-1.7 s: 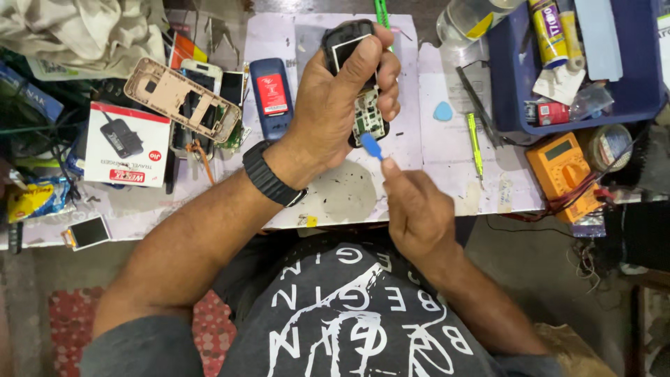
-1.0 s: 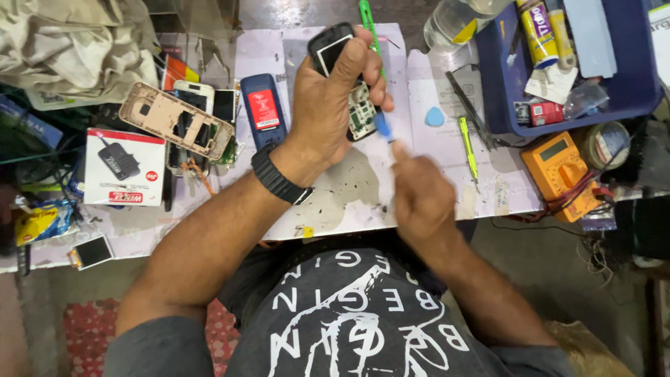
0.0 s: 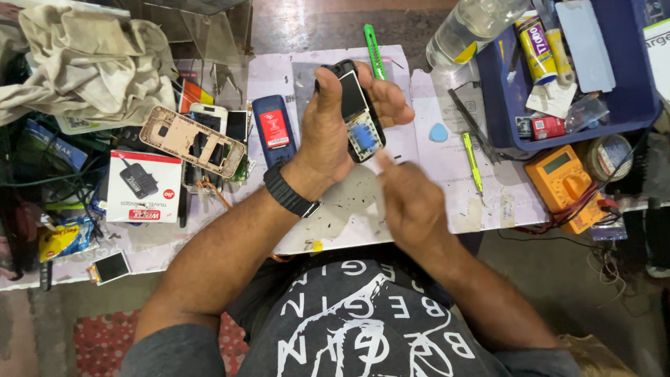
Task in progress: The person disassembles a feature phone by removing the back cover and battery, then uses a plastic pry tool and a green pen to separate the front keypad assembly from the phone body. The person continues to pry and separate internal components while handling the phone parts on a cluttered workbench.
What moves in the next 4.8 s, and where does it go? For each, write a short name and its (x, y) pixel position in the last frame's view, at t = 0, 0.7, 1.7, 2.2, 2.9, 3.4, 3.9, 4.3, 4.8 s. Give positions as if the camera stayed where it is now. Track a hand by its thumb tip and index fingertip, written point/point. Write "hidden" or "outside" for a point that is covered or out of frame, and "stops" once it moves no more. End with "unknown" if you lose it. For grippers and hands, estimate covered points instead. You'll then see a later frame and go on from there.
blue toothbrush: (375, 150) (387, 141) (386, 157) (377, 166) (429, 175) (435, 176) (433, 177) (431, 175) (423, 172)
left hand: (316, 75)/(367, 84) (310, 72)/(358, 84) (312, 72)/(358, 89) (316, 78)/(362, 92) (305, 65)/(369, 87) (294, 61)/(364, 81) (297, 61)/(369, 81) (298, 64)/(370, 82) (301, 66)/(375, 86)
right hand: (392, 177)/(382, 147) (390, 177)/(384, 149) (393, 189)/(383, 163) (396, 192)/(383, 176) (429, 192)/(433, 168) (442, 156)/(450, 138) (438, 154)/(445, 138) (426, 174)/(429, 159) (425, 176)/(423, 166)

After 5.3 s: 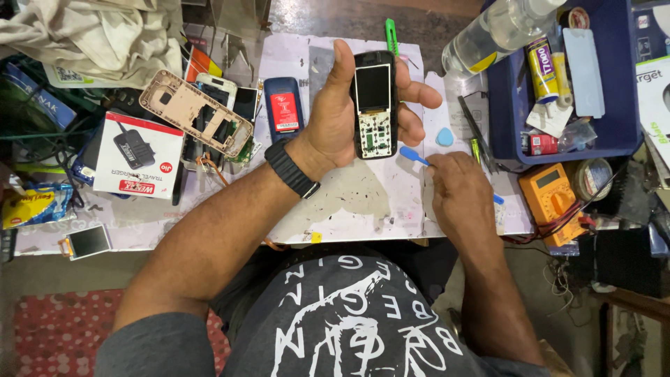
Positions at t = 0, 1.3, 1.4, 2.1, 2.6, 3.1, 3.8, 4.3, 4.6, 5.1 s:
opened black feature phone: (375, 105) (377, 102) (372, 102) (377, 109) (385, 121) (386, 124) (386, 123) (387, 118) (388, 119) (380, 112)
blue toothbrush: (429, 164) (380, 141) (399, 124) (423, 160) (423, 142) (417, 146) (416, 150) (413, 149) (425, 142) (402, 150)
left hand: (330, 45)/(403, 80) (356, 56)/(390, 79) (354, 55)/(387, 80) (395, 85)/(402, 80) (402, 94)/(413, 95) (407, 97)/(417, 97) (404, 98)/(413, 100) (400, 95)/(411, 95) (397, 94)/(408, 97) (387, 87)/(396, 83)
right hand: (436, 171)/(432, 160) (397, 154)/(389, 128) (397, 152)/(390, 127) (425, 168)/(423, 147) (436, 147)/(429, 141) (443, 148)/(434, 140) (441, 150)/(430, 142) (435, 153)/(428, 147) (434, 154)/(427, 145) (415, 160)/(419, 146)

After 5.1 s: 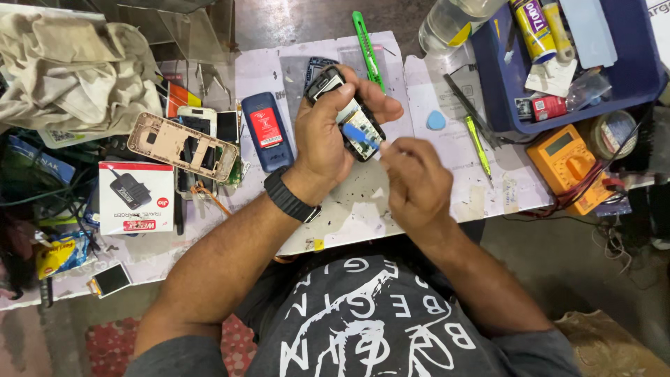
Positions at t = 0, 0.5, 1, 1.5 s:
blue toothbrush: (377, 148) (385, 137) stops

